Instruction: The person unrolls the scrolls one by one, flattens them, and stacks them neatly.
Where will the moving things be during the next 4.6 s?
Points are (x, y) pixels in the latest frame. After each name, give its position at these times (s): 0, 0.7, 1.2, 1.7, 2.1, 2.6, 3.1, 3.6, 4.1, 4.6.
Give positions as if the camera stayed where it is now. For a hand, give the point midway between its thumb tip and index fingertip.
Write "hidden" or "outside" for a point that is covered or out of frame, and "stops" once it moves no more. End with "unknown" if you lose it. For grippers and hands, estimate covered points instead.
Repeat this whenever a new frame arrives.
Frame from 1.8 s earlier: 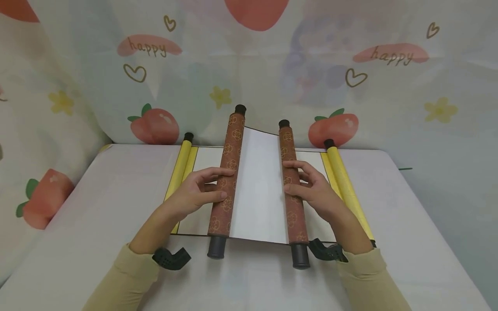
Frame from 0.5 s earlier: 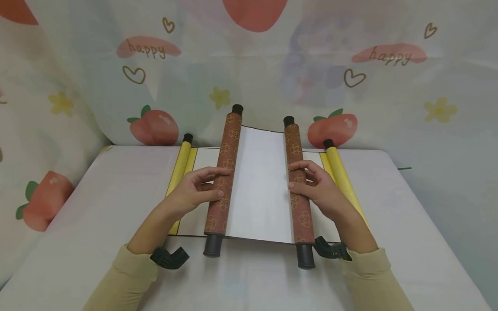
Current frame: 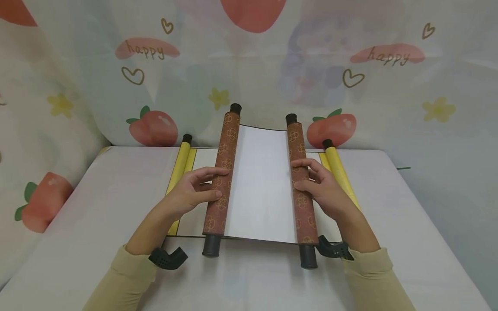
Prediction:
right hand: (303, 174) (298, 175) (304, 178) (307, 187) (309, 184) (305, 184) (312, 179) (316, 178) (314, 179) (318, 175)

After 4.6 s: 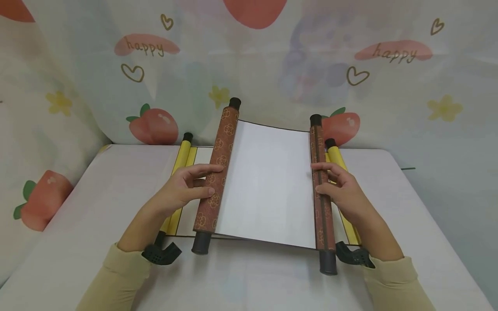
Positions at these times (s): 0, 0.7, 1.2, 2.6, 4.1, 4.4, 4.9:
left hand: (228, 180) (227, 178) (227, 179) (226, 182) (222, 191) (221, 185) (219, 184)
right hand: (321, 176) (323, 173) (322, 174) (335, 168) (339, 167) stops

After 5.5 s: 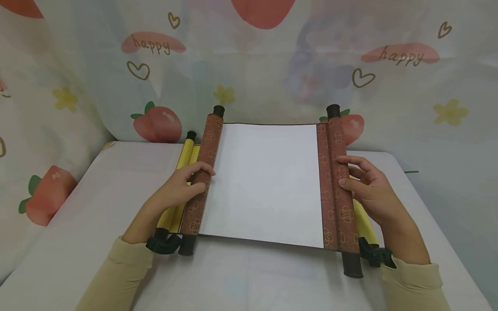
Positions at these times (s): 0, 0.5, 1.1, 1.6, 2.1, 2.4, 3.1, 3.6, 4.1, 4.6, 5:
left hand: (218, 179) (219, 178) (218, 183) (213, 182) (215, 184) (215, 183) (216, 182) (212, 178) (210, 178) (210, 183) (206, 179)
right hand: (346, 169) (347, 168) (348, 168) (349, 168) (350, 168) (350, 168) (352, 167) (353, 167) stops

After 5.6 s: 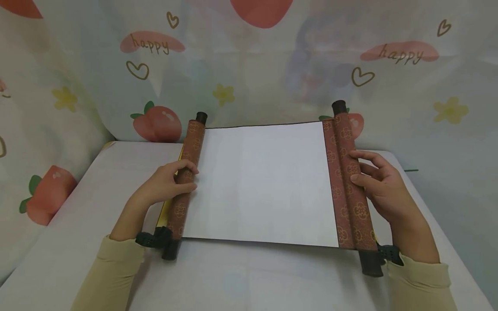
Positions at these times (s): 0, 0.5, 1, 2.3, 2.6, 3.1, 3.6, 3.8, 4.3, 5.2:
left hand: (206, 180) (201, 176) (199, 177) (192, 172) (192, 171) (192, 171) (191, 170) (190, 169) (191, 170) (186, 168)
right hand: (358, 163) (360, 163) (362, 163) (367, 162) (370, 162) (378, 160) (379, 159) (380, 159) stops

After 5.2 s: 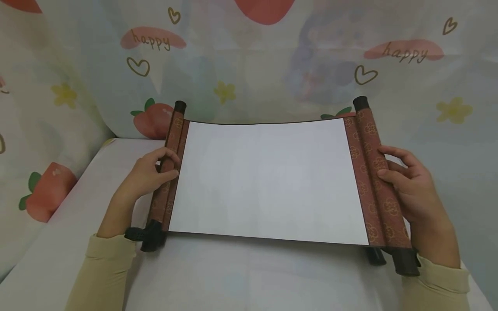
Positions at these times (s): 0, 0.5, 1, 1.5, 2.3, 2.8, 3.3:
red-brown patterned scroll: (269, 181) (267, 178) (262, 181) (252, 187) (246, 191) stops
left hand: (187, 166) (177, 163) (169, 164) (165, 167) (171, 172) (172, 171) (176, 173)
right hand: (387, 159) (387, 158) (378, 167) (357, 175) (342, 179) (335, 179) (331, 179)

